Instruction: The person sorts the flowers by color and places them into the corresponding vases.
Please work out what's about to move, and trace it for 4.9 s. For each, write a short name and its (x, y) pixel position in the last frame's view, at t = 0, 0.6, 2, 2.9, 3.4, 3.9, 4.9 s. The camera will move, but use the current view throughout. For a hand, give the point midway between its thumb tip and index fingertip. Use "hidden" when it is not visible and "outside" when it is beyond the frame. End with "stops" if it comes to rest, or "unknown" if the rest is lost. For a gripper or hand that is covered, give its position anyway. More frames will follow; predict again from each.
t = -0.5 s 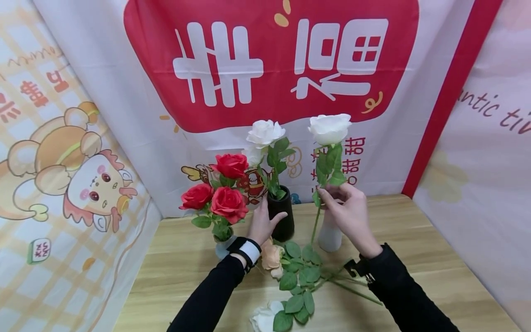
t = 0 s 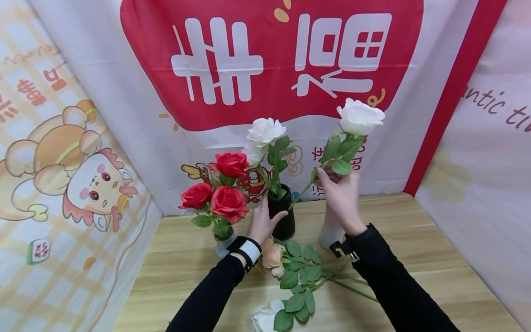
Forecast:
white rose: (336, 157) (315, 155) (270, 183) (268, 188) stops
right hand: (316, 168) (298, 162) (277, 193) (303, 259) (320, 281) stops

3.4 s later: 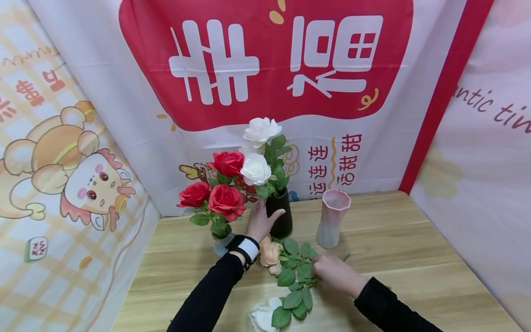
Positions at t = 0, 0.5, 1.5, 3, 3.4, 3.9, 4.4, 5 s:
white rose: (296, 298) (297, 298) (298, 300) (298, 280) (314, 247) (329, 222) (344, 184) (358, 154)
right hand: (317, 277) (317, 280) (318, 280) (307, 277) (311, 259) (318, 242) (320, 212) (328, 177)

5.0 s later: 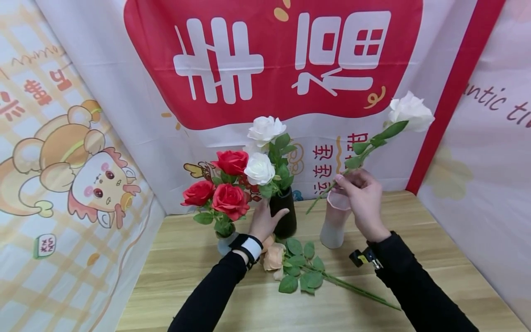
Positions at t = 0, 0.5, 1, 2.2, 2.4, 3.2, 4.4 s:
white rose: (363, 154) (353, 148) (339, 144) (285, 169) (286, 170) (289, 183) (289, 183)
left hand: (276, 197) (276, 197) (276, 197) (277, 201) (278, 203) (278, 196) (319, 215)
right hand: (333, 176) (325, 167) (312, 157) (280, 190) (283, 190) (294, 237) (323, 278)

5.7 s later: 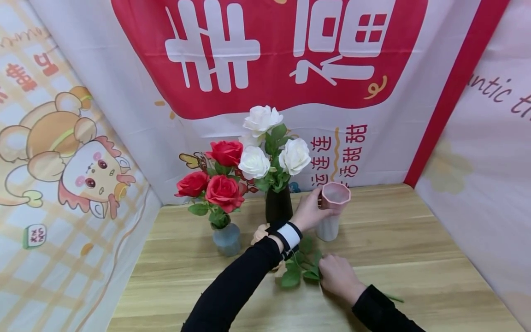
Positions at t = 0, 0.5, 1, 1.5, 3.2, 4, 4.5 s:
peach rose: (311, 270) (317, 284) (318, 273) (317, 264) (360, 225) (427, 171) (440, 164)
right hand: (324, 274) (328, 276) (331, 275) (325, 263) (349, 232) (380, 192) (395, 174)

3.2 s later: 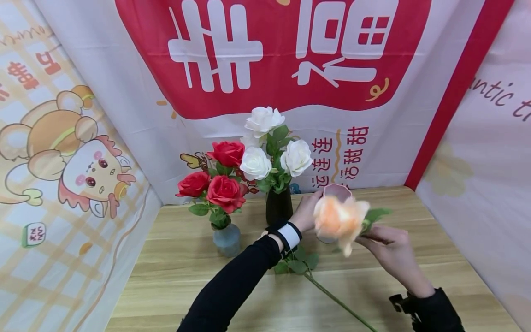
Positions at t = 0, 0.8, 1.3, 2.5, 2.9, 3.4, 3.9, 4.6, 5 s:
peach rose: (361, 227) (429, 173) (443, 167) (395, 166) (367, 165) (340, 171) stops
right hand: (350, 234) (382, 194) (397, 176) (360, 177) (342, 181) (334, 185) (345, 194) (310, 271) (308, 281)

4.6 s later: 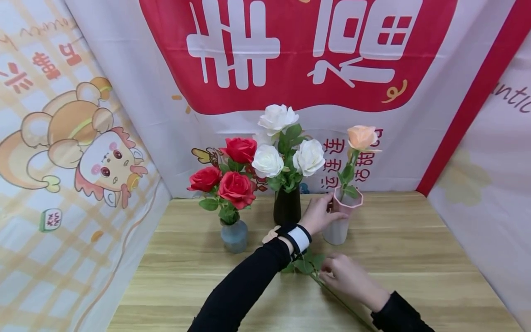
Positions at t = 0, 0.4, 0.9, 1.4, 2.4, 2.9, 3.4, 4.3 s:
peach rose: (314, 274) (313, 274) (315, 272) (319, 273) (345, 269) (394, 226) (455, 165) (379, 161)
right hand: (317, 272) (315, 282) (317, 280) (326, 281) (351, 260) (380, 219) (410, 181) (356, 178)

